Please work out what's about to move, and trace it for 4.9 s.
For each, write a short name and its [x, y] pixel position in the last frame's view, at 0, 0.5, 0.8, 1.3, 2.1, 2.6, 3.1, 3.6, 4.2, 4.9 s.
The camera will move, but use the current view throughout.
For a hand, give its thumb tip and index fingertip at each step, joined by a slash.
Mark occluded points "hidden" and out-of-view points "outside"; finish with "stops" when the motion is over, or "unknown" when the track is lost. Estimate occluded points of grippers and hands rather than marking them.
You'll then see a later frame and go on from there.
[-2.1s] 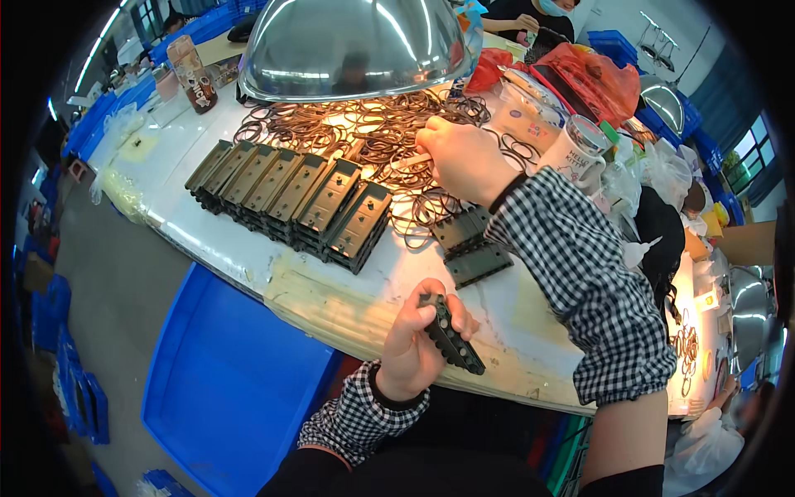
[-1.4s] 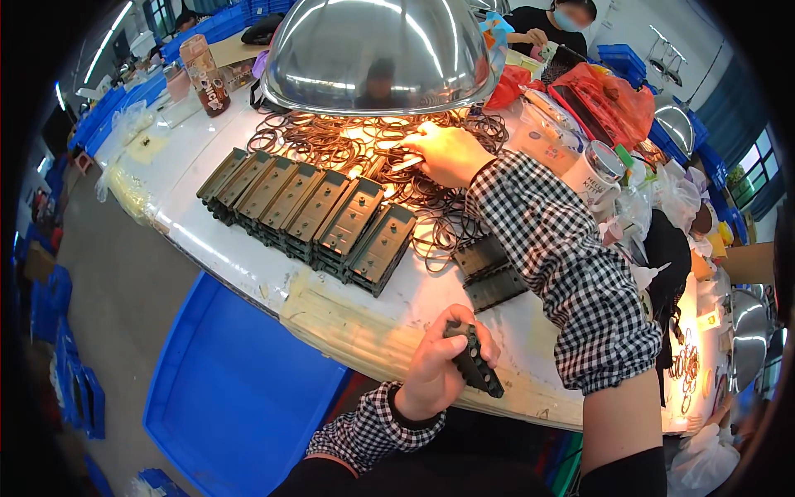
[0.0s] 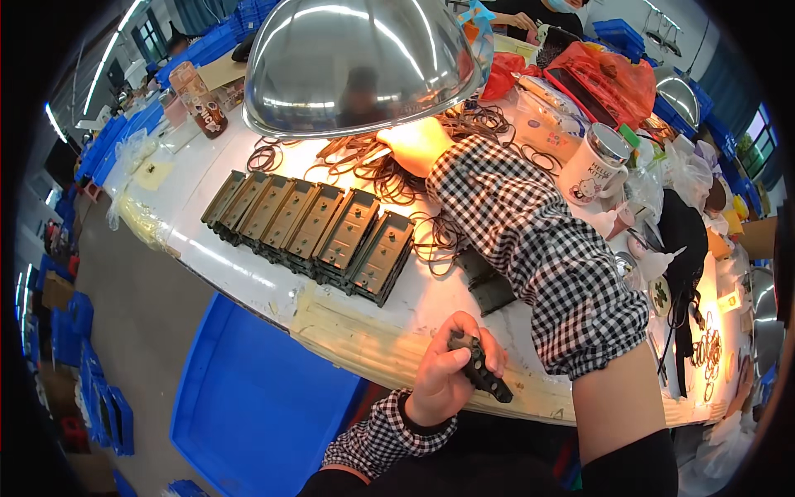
dark green toy tank chassis: [479, 368] [478, 369] [477, 369] [481, 368] [477, 369] [468, 383] [505, 451] [516, 452] [446, 283] [522, 414]
metal tweezers: hidden [437, 124] [435, 141] [401, 155] [476, 216] [551, 290] [602, 381] [600, 397] [614, 395] [607, 398]
black rubber track loop: hidden hidden hidden hidden hidden [503, 316] [540, 396] [560, 393] [584, 365] [561, 383]
tangled pile of rubber track loops: [385, 159] [407, 145] stops
left hand: [461, 351]/[471, 339] [459, 348]/[470, 333] [457, 347]/[467, 331] [461, 348]/[472, 333] [455, 347]/[465, 330] [437, 360]/[484, 302] [494, 436]/[506, 419] [502, 418]/[521, 415] [433, 242]/[462, 200] [530, 427]/[544, 391]
right hand: [388, 140]/[387, 139] [444, 125]/[432, 112] [450, 141]/[443, 137] [406, 154]/[420, 152] [455, 144]/[464, 146] [536, 313]/[547, 306] [584, 367]/[563, 387] [598, 367]/[574, 384] [598, 376]/[580, 362] [584, 385]/[581, 371]

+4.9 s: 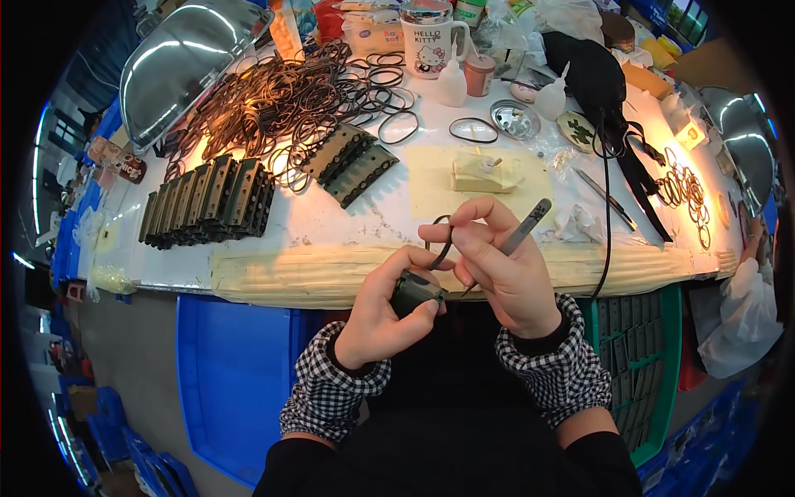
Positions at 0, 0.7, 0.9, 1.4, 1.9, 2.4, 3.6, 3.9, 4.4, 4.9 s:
dark green toy tank chassis: [416, 294] [384, 334] [388, 334] [392, 310] [406, 327] [410, 274] [433, 261] [428, 252] [410, 244] [411, 245]
metal tweezers: [511, 242] [507, 251] [508, 249] [530, 259] [489, 293] [537, 246] [500, 229] [494, 221] [456, 234] [447, 268]
black rubber track loop: [440, 242] [432, 290] [432, 290] [453, 260] [429, 273] [473, 222] [442, 221] [439, 215] [429, 206] [428, 216]
left hand: [432, 307]/[436, 261] [348, 310]/[396, 283] [349, 307]/[398, 282] [378, 297]/[405, 227] [395, 304]/[422, 287] [395, 265]/[395, 216] [453, 275]/[410, 213] [447, 268]/[405, 210] [434, 266]/[398, 214] [431, 268]/[398, 213]
right hand: [462, 232]/[454, 219] [454, 253]/[444, 267] [453, 252]/[441, 265] [475, 253]/[451, 238] [458, 266]/[462, 260] [484, 234]/[479, 233] [453, 230]/[461, 234] [447, 230]/[453, 232] [422, 244]/[437, 243] [420, 268]/[436, 256]

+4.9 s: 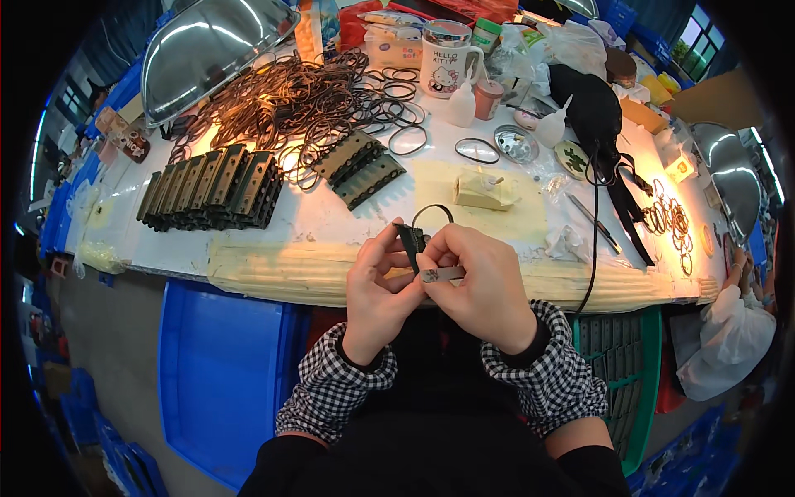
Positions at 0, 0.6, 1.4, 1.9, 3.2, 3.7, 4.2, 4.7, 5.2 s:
dark green toy tank chassis: [412, 251] [423, 282] [439, 291] [437, 293] [418, 271] [433, 285] [444, 291] [442, 290] [442, 299]
metal tweezers: [447, 273] [471, 329] [492, 306] [505, 301] [426, 363] [496, 316] [517, 294] [507, 303] [489, 311]
black rubber track loop: [434, 224] [444, 238] [448, 290] [447, 290] [428, 274] [447, 290] [458, 296] [455, 299] [453, 302]
left hand: [430, 274]/[402, 221] [415, 287]/[424, 238] [432, 285]/[454, 273] [423, 283]/[453, 273] [412, 260]/[424, 238] [441, 290]/[445, 252] [446, 293]/[457, 274] [445, 292]/[459, 275] [435, 288]/[458, 270]
right hand: [422, 271]/[438, 261] [435, 285]/[436, 265] [454, 270]/[455, 260] [458, 275]/[457, 260] [422, 328]/[422, 319] [456, 271]/[449, 256] [470, 263]/[467, 262] [461, 276]/[459, 267] [459, 278]/[461, 271]

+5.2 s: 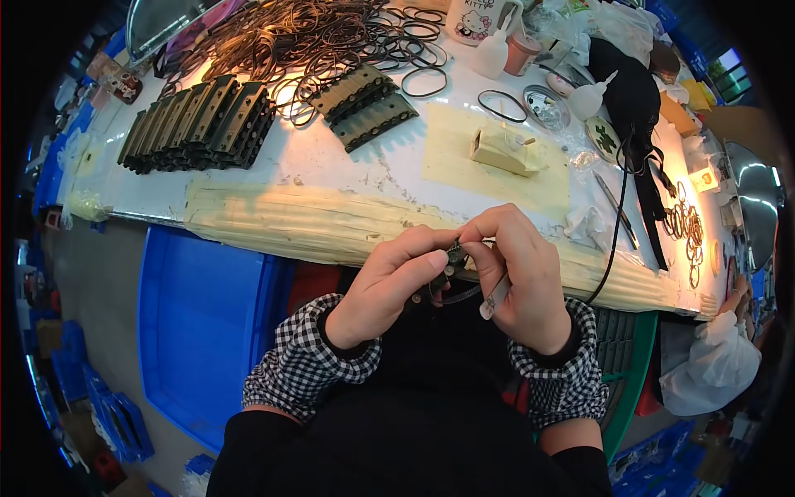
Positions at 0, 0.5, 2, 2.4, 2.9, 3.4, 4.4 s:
dark green toy tank chassis: [445, 268] [438, 225] [455, 264] [460, 267] [457, 266] [455, 259] [458, 255]
metal tweezers: [499, 291] [484, 312] [530, 285] [528, 287] [527, 298] [530, 297] [521, 299]
black rubber track loop: [458, 273] [472, 215] [469, 271] stops
left hand: [439, 255]/[468, 236] [434, 225]/[433, 177] [449, 257]/[476, 238] [457, 257]/[484, 247] [452, 259]/[480, 235] [458, 271]/[474, 233] [458, 254]/[471, 220]
right hand: [468, 246]/[474, 239] [451, 263]/[464, 248] [482, 242]/[481, 233] [484, 239]/[486, 234] [480, 254]/[484, 242] stops

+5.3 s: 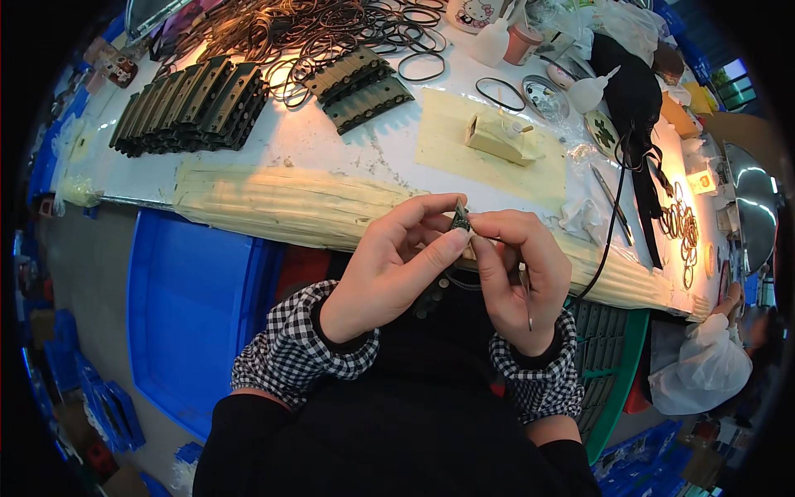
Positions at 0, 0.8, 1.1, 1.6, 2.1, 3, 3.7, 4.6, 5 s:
dark green toy tank chassis: [452, 242] [456, 258] [462, 255] [462, 249] [460, 247] [449, 210] stops
metal tweezers: [525, 286] [515, 302] [525, 290] [523, 298] [516, 306] [515, 277] [500, 309] [466, 323] [505, 321]
black rubber track loop: [465, 258] [470, 273] [475, 273] [475, 263] [474, 255] [464, 208] [459, 204] [455, 211] [450, 207]
left hand: [457, 237]/[467, 202] [459, 267]/[472, 237] [468, 260]/[478, 232] [467, 247]/[473, 210] [464, 234]/[472, 194] [456, 162]/[458, 151] stops
right hand: [478, 238]/[481, 222] [478, 249]/[485, 239] [485, 242]/[492, 234] [485, 245]/[492, 235] [481, 248]/[486, 228] [464, 246]/[473, 237] [464, 260]/[468, 247] [455, 272]/[460, 262] [475, 280]/[475, 267]

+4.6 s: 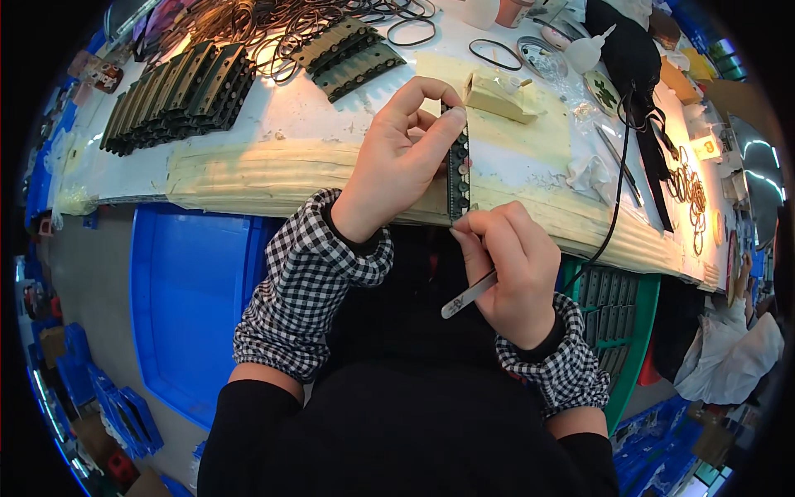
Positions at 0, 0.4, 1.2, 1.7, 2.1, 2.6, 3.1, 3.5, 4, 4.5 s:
dark green toy tank chassis: [457, 168] [455, 164] [455, 172] [457, 229] [473, 237] [481, 207] [473, 213] [467, 193] [446, 186] [479, 184]
metal tweezers: [478, 288] [520, 285] [513, 233] [562, 220] [557, 226] [562, 242] [557, 257] [534, 277] [532, 262] [554, 275]
black rubber track loop: [458, 169] [453, 166] [453, 174] [460, 230] [475, 238] [485, 208] [476, 214] [470, 195] [456, 183] [483, 184]
left hand: [460, 117]/[461, 104] [454, 115]/[457, 105] [457, 123]/[461, 106] [472, 202]/[467, 167] [474, 227]/[467, 222] [479, 213]/[475, 190] [467, 215]/[465, 191] [465, 229]/[458, 209] [451, 215]/[455, 195] [462, 216]/[465, 193]
right hand: [463, 234]/[467, 222] [485, 242]/[484, 228] [461, 216]/[460, 230] [505, 197]/[485, 163] [493, 234]/[491, 215] [497, 212]/[499, 197] [493, 214]/[501, 202] [493, 218]/[505, 211] [485, 215]/[500, 201] [504, 211]/[519, 190]

